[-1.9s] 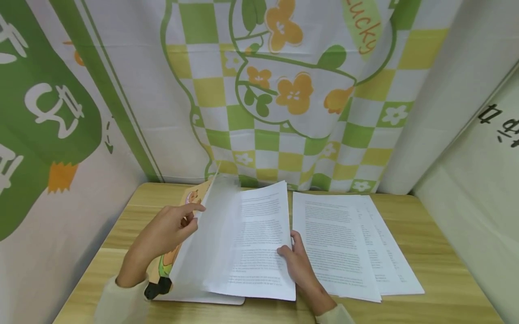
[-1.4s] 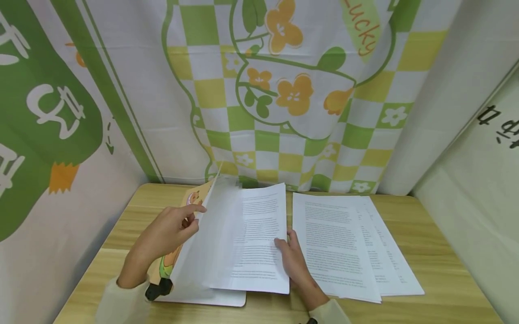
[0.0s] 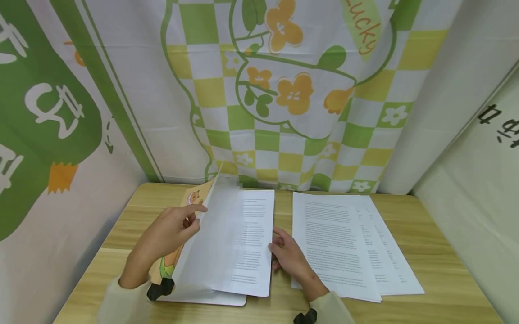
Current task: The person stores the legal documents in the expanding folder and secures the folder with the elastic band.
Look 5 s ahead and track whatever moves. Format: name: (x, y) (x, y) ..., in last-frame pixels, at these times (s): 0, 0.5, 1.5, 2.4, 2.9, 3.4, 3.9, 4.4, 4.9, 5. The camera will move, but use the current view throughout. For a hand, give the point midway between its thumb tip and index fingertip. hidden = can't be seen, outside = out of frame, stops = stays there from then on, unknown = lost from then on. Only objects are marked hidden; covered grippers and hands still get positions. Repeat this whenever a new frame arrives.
white printed document: (239, 242) (233, 242) (224, 241) (221, 241) (217, 241) stops
right hand: (273, 234) (266, 236) (254, 236) (249, 237) (248, 236) (245, 237) (247, 238) (254, 238) (294, 241) (303, 242)

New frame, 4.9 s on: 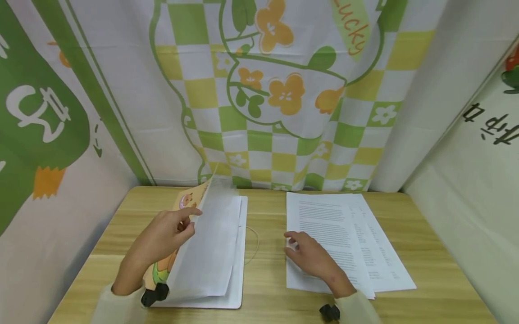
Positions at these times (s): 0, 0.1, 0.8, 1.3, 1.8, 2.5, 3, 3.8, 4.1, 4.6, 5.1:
right hand: (288, 241) (297, 242) (340, 242) (345, 245) (347, 241) (349, 239) (351, 240) (353, 236) (358, 236) (358, 234) (346, 232)

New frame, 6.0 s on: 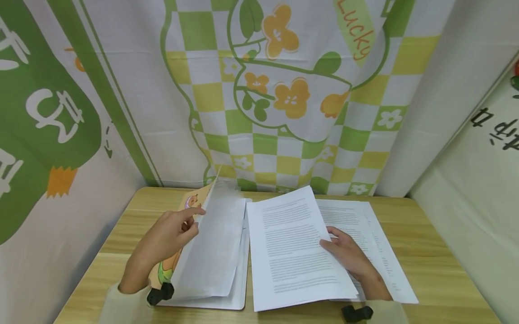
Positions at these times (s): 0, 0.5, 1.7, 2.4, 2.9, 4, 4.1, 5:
white printed document: (295, 248) (289, 245) (282, 245) (270, 238) (267, 234) (258, 240) (256, 242) (253, 244)
right hand: (322, 232) (318, 229) (307, 228) (299, 224) (295, 221) (288, 232) (287, 233) (284, 234)

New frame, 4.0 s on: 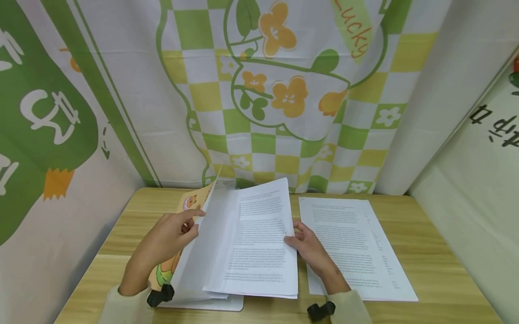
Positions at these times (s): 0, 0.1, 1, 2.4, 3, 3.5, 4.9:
white printed document: (257, 240) (255, 242) (253, 244) (245, 243) (240, 243) (234, 244) (222, 244)
right hand: (287, 231) (286, 232) (283, 233) (279, 231) (276, 229) (267, 231) (251, 230)

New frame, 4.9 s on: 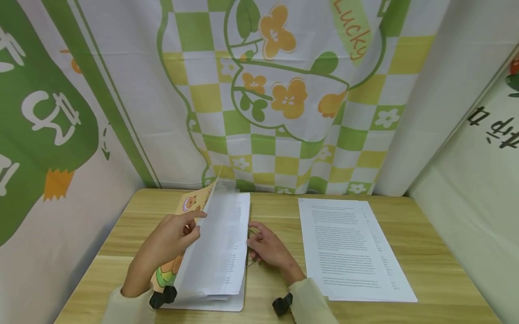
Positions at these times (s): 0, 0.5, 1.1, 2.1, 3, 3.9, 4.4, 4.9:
right hand: (251, 231) (246, 231) (245, 228) (246, 230) (304, 234) (357, 244) (363, 247) (362, 246)

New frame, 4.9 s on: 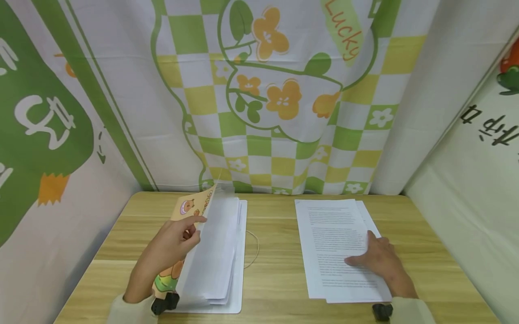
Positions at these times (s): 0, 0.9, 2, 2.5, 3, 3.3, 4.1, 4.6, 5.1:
white printed document: (337, 248) (341, 245) (340, 247) (337, 245) (324, 244) (311, 247) (286, 252) (275, 253) (266, 245)
right hand: (359, 246) (363, 239) (368, 240) (368, 239) (354, 236) (340, 237) (314, 237) (302, 237) (295, 229)

